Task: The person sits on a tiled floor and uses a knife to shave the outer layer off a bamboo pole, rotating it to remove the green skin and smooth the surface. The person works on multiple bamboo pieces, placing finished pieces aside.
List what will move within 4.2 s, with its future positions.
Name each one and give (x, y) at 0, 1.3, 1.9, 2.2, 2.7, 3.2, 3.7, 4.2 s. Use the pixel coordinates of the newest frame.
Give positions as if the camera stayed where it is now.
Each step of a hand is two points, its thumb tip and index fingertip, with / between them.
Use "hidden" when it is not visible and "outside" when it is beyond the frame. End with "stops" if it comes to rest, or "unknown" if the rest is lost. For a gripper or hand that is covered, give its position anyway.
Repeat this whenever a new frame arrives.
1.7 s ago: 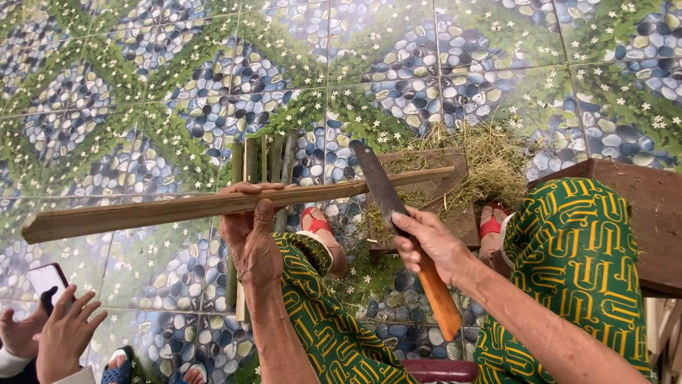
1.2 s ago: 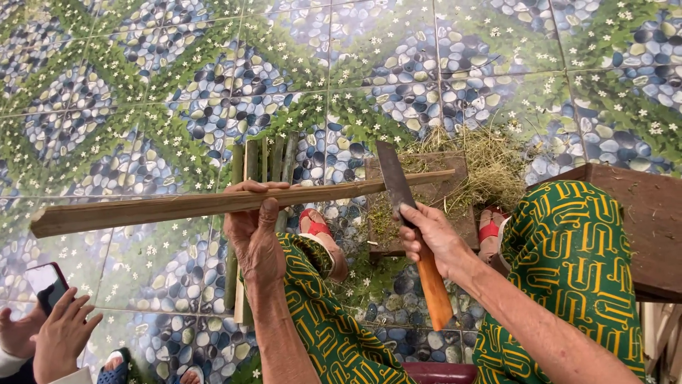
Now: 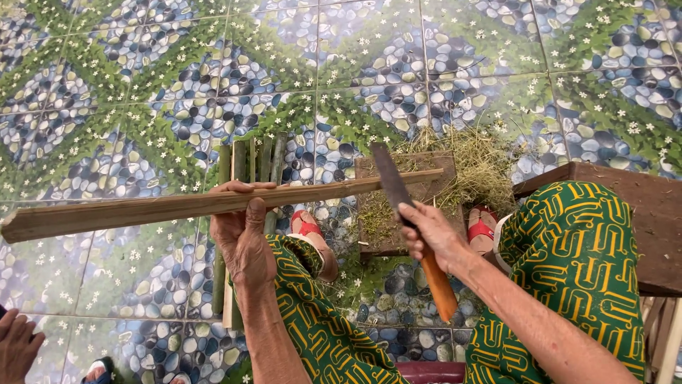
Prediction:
knife with orange wooden handle: (411, 224) (391, 234) (443, 218) (441, 221) (436, 220) (434, 219) (441, 218) (402, 237)
left hand: (254, 194)/(244, 194) (244, 192)/(230, 190) (247, 190)/(234, 189) (246, 193)/(233, 190) (249, 191)/(235, 189) (251, 193)/(238, 191) (264, 196)/(253, 196) (264, 197)/(255, 193)
right hand: (401, 208)/(401, 217) (376, 219)/(377, 234) (439, 199)/(435, 206) (436, 202)/(432, 210) (431, 199)/(428, 207) (430, 197)/(427, 207) (436, 196)/(437, 205) (394, 221)/(392, 232)

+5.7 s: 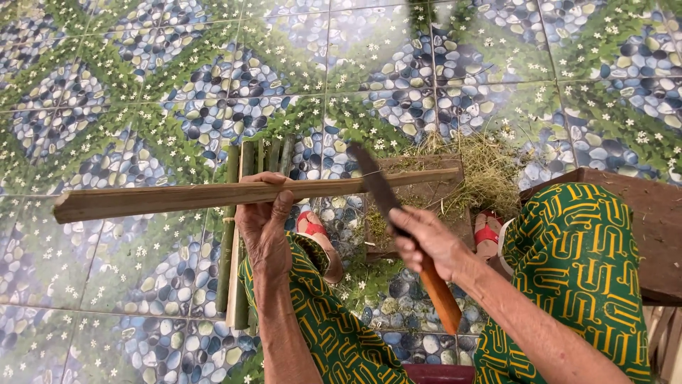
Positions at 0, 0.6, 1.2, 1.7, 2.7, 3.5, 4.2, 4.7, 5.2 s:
knife with orange wooden handle: (403, 230) (405, 229) (427, 221) (462, 196) (465, 192) (521, 155) (514, 159) (504, 162) (505, 169)
long split bamboo strip: (259, 192) (263, 190) (262, 194) (270, 197) (259, 195) (275, 190) (264, 198) stops
left hand: (285, 187)/(276, 184) (284, 186)/(273, 178) (220, 195)/(218, 191) (196, 205)/(214, 201) (278, 191)/(272, 179) (269, 194)/(263, 184) (276, 199)/(268, 188) (280, 199)/(275, 189) (275, 196)/(269, 185)
right hand: (393, 213)/(388, 228) (394, 215)/(391, 228) (408, 210)/(401, 212) (443, 182)/(438, 184) (450, 184)/(444, 178) (482, 159)/(493, 148) (477, 162)/(486, 158) (473, 165)/(479, 168) (476, 168)/(480, 171)

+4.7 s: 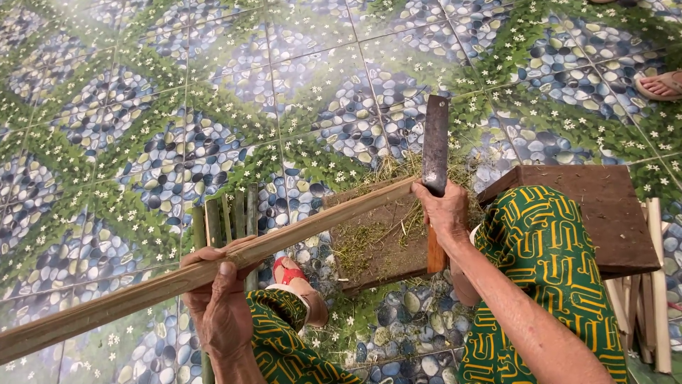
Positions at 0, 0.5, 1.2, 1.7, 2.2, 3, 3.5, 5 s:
knife with orange wooden handle: (435, 181) (436, 187) (401, 229) (395, 238) (384, 238) (384, 238) (384, 238) (394, 233)
long split bamboo strip: (211, 268) (213, 263) (199, 266) (190, 269) (186, 263) (200, 231) (217, 218) (239, 258)
left hand: (225, 265)/(219, 256) (220, 262)/(214, 253) (203, 262)/(195, 256) (221, 255)/(213, 251) (242, 245)/(233, 241) (260, 240)/(247, 222) (241, 240)/(234, 224) (263, 231)/(261, 228)
right hand: (415, 186)/(422, 187) (418, 188)/(422, 190) (401, 241)/(400, 210) (397, 256)/(395, 230) (362, 255)/(372, 221) (358, 247)/(347, 238) (343, 283)/(333, 284) (390, 259)/(394, 233)

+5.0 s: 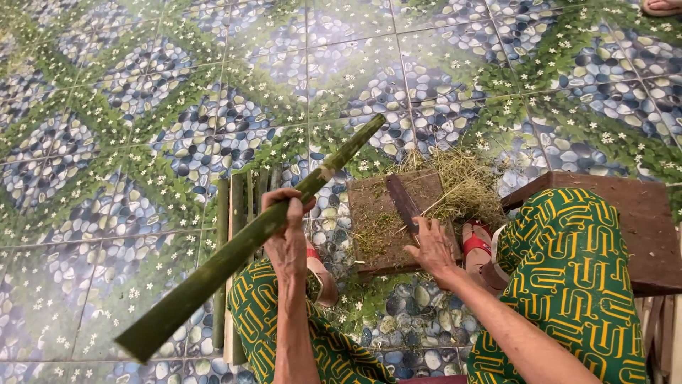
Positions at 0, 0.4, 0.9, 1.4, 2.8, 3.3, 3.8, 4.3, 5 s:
knife with orange wooden handle: (413, 223) (418, 222) (410, 234) (452, 219) (412, 228) (397, 232) (390, 232) (386, 232) (447, 222)
long split bamboo strip: (272, 219) (253, 219) (247, 222) (236, 226) (258, 219) (258, 220) (260, 219) (258, 219) (244, 223)
left hand: (297, 196)/(295, 193) (258, 202)/(267, 199) (262, 201)/(273, 202) (263, 201)/(274, 200) (296, 206)/(290, 206) (299, 205)/(295, 205) (302, 205)/(298, 205) (299, 204)/(294, 205) (286, 209)/(279, 209)
right hand: (408, 247)/(414, 222) (418, 243)/(418, 220) (415, 252)/(409, 233) (452, 220)/(454, 215) (399, 207)/(399, 211) (383, 210)/(383, 216) (373, 211)/(372, 219) (370, 211)/(371, 218) (440, 203)/(439, 206)

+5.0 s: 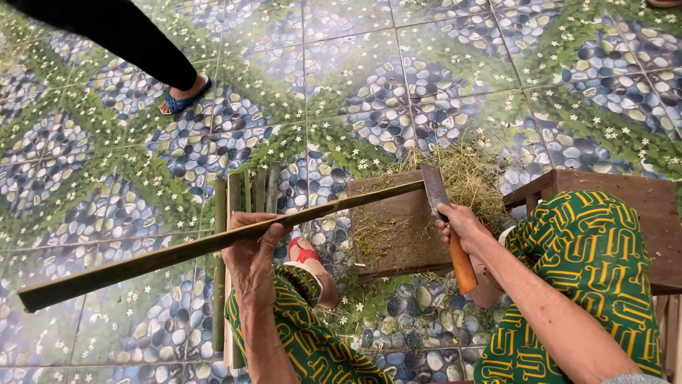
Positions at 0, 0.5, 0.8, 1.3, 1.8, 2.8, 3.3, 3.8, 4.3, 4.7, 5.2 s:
knife with orange wooden handle: (447, 224) (437, 231) (415, 237) (430, 222) (409, 237) (411, 236) (384, 244) (434, 224) (382, 251) (388, 241) (377, 248)
right hand: (440, 205)/(439, 208) (428, 210)/(430, 214) (399, 217)/(397, 224) (418, 203)/(419, 209) (395, 215)/(399, 224) (398, 214)/(401, 222) (368, 226)/(369, 239) (427, 203)/(426, 212) (366, 231)/(370, 245) (374, 222)/(378, 236) (362, 230)/(367, 243)

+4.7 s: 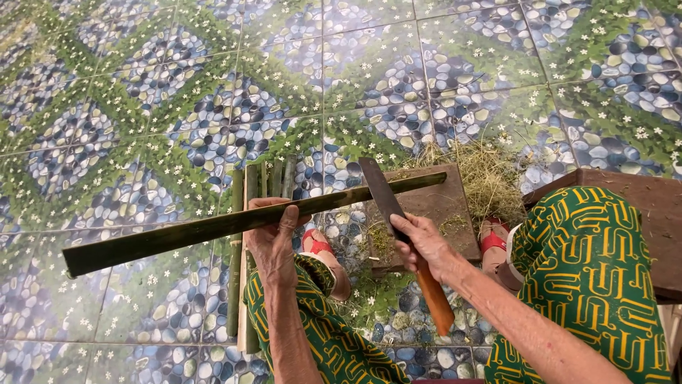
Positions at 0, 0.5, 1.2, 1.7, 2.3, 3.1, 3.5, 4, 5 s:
knife with orange wooden handle: (405, 237) (394, 243) (434, 236) (434, 236) (437, 237) (434, 239) (414, 242) (429, 240) (391, 249)
long split bamboo strip: (258, 217) (258, 215) (271, 211) (277, 212) (255, 214) (251, 214) (256, 213) (246, 214) (242, 216)
left hand: (292, 202)/(286, 202) (293, 201)/(287, 202) (301, 210)/(288, 195) (304, 212)/(297, 194) (287, 207)/(276, 203) (281, 204)/(267, 207) (281, 204)/(271, 208) (273, 200)/(261, 206) (275, 199)/(261, 209)
right hand: (391, 217)/(394, 231) (379, 225)/(383, 238) (420, 213)/(418, 219) (421, 216)/(422, 218) (427, 216)/(426, 221) (427, 219)/(425, 225) (401, 220)/(402, 227) (423, 218)/(421, 224) (379, 226)/(378, 239)

